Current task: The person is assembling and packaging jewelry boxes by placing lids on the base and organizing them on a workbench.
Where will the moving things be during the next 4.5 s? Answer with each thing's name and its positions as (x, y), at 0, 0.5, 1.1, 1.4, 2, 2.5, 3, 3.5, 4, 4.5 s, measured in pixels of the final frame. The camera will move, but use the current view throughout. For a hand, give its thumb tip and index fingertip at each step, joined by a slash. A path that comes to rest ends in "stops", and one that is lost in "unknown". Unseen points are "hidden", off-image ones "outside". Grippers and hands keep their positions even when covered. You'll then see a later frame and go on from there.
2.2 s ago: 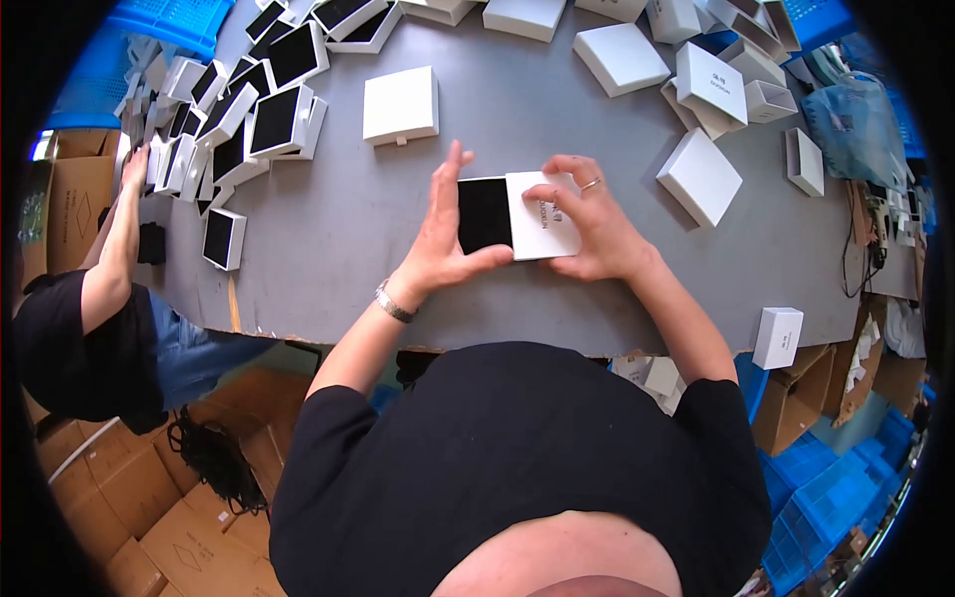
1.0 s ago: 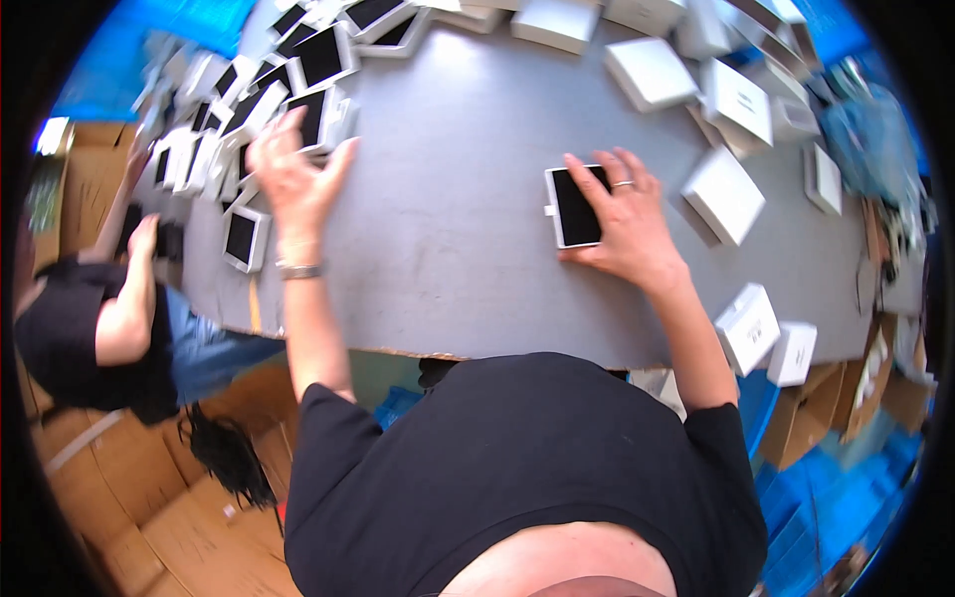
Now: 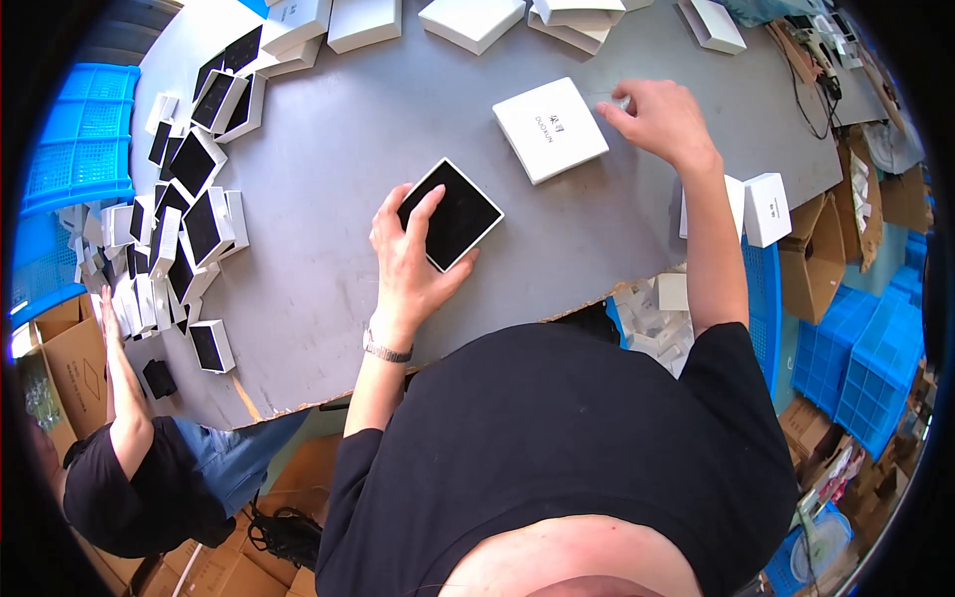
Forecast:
white printed box sleeve: (551, 130) (509, 182) (513, 163) (692, 215) stops
white box tray with black insert: (206, 227) (206, 227) (206, 227) (209, 221) (259, 173) (453, 200) (472, 201) (490, 221) (478, 227) hidden
white printed box sleeve: (579, 7) (579, 7) (579, 7) (579, 7) (520, 56) (487, 169) (591, 208) (552, 202) (538, 213) (494, 238)
white box tray with black insert: (234, 222) (234, 222) (234, 222) (234, 222) (227, 199) (249, 196) stops
left hand: (465, 253)/(441, 188) (460, 241)/(415, 164) (383, 188)/(322, 142) (239, 223)/(195, 217) (302, 204)/(279, 196) (494, 259)/(448, 188) (469, 256)/(440, 178) (479, 265)/(486, 185) (493, 264)/(445, 155) (460, 210)/(419, 134)
right hand: (585, 122)/(590, 91) (521, 223)/(491, 136) (541, 208)/(519, 138) (592, 85)/(610, 26) (533, 98)/(498, 60) (483, 215)/(472, 160) (571, 255)/(604, 149) (558, 231)/(557, 150) (549, 246)/(527, 166) (507, 259)/(479, 180)

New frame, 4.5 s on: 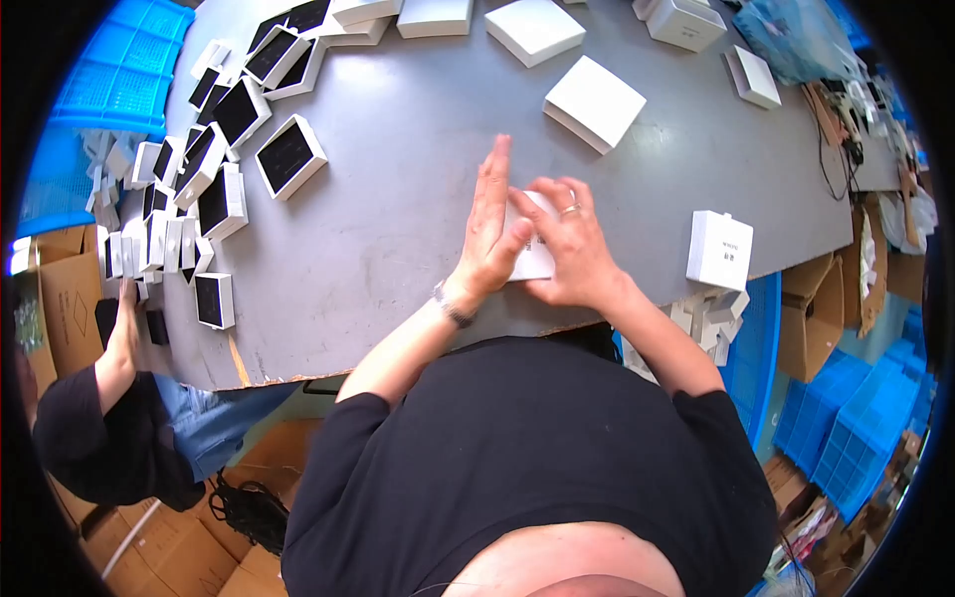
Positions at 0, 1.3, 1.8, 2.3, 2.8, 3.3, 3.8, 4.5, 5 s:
white box tray with black insert: (291, 157) (442, 209) (457, 219) hidden hidden hidden hidden hidden hidden
white printed box sleeve: (594, 103) (577, 138) (513, 210) (462, 224) (718, 226) stops
white box tray with black insert: hidden (194, 180) (194, 180) (194, 180) (202, 183) (380, 190) (400, 195) (413, 205) (414, 225)
white printed box sleeve: (534, 30) (534, 30) (534, 30) (534, 30) (534, 30) (540, 112) (470, 191) (476, 200) (485, 210)
left hand: (506, 204)/(474, 130) (445, 253)/(428, 165) (454, 268)/(457, 174) (494, 248)/(435, 141) (229, 183)/(179, 166) (399, 230)/(370, 153) (418, 235)/(371, 156) (424, 248)/(411, 164) (445, 266)/(423, 169)
right hand: (532, 265)/(522, 183) (554, 152)/(572, 92) (522, 255)/(506, 162) (481, 259)/(452, 181) (529, 95)/(548, 29) (555, 95)/(562, 84) (486, 229)/(449, 152) (493, 237)/(442, 188) (507, 246)/(447, 207)

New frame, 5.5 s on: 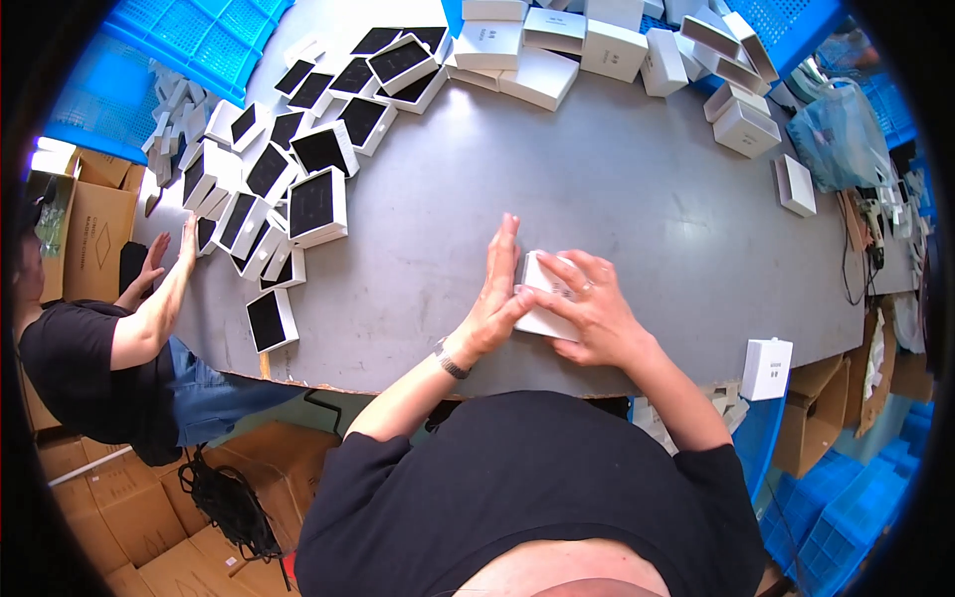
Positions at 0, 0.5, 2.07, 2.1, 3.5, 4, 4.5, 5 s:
white printed box sleeve: (549, 294) (737, 318) (737, 318) (737, 318) (737, 318) hidden hidden hidden
white box tray with black insert: (316, 206) (350, 196) (518, 257) (518, 257) hidden hidden hidden hidden
white printed box sleeve: (539, 78) (530, 76) (574, 260) (573, 259) (733, 348) hidden hidden hidden
white box tray with black insert: (324, 149) (324, 149) (324, 149) (324, 149) (390, 225) (471, 219) (501, 225) (480, 263)
white printed box sleeve: hidden hidden (575, 105) (575, 105) (575, 105) (609, 146) (617, 183) (617, 183)
left hand: (548, 315)/(500, 213) (377, 232)/(348, 196) (521, 295)/(504, 237) (521, 294)/(504, 237) (410, 251)/(376, 193) (460, 272)/(430, 228) (492, 263)/(484, 183) (487, 296)/(459, 222)
right hand: (563, 335)/(538, 287) (539, 99)/(526, 50) (586, 289)/(560, 243) (585, 288)/(558, 242) (674, 269)/(701, 226) (595, 174)/(601, 105) (619, 261)/(644, 231) (606, 220)/(622, 173)

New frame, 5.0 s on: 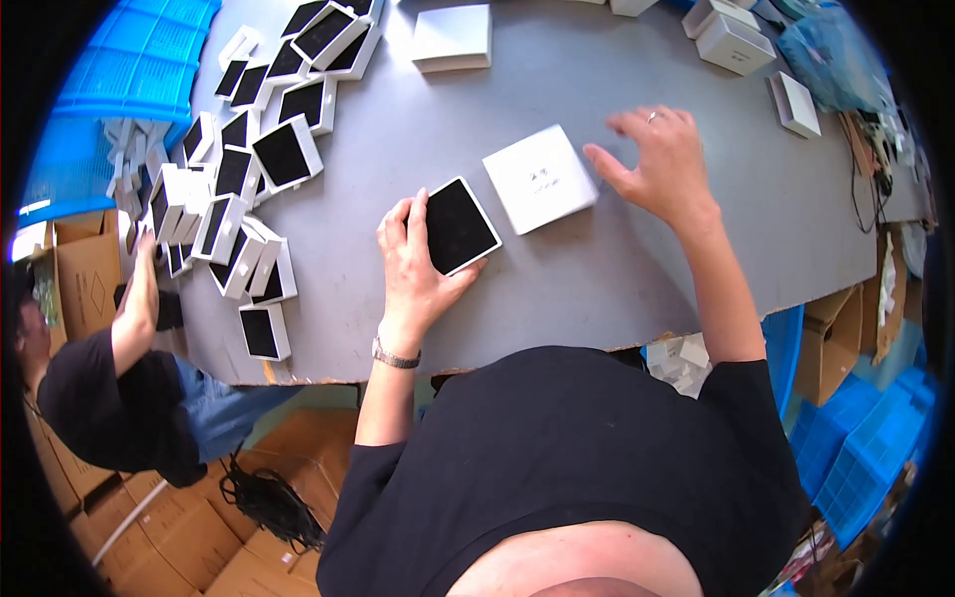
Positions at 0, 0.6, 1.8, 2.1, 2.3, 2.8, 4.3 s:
white box tray with black insert: (458, 227) (480, 228) hidden hidden hidden hidden hidden
white printed box sleeve: (539, 179) (594, 231) (693, 280) stops
white box tray with black insert: (286, 154) (286, 154) (295, 144) (332, 178) (370, 177) (481, 200) hidden
white printed box sleeve: (451, 37) (451, 37) (451, 37) (527, 111) (572, 192) (579, 240) (553, 240)
left hand: (475, 258)/(427, 186) (492, 260)/(449, 187) (333, 154)/(283, 140) (358, 204)/(326, 167) (388, 210)/(365, 165) (473, 241)/(459, 173) (569, 270)/(502, 155)
right hand: (592, 156)/(603, 102) (601, 274)/(586, 173) (494, 80)/(473, 24) (542, 72)/(532, 83) (568, 138)/(570, 125) (569, 276)/(573, 196) (550, 273)/(530, 204)

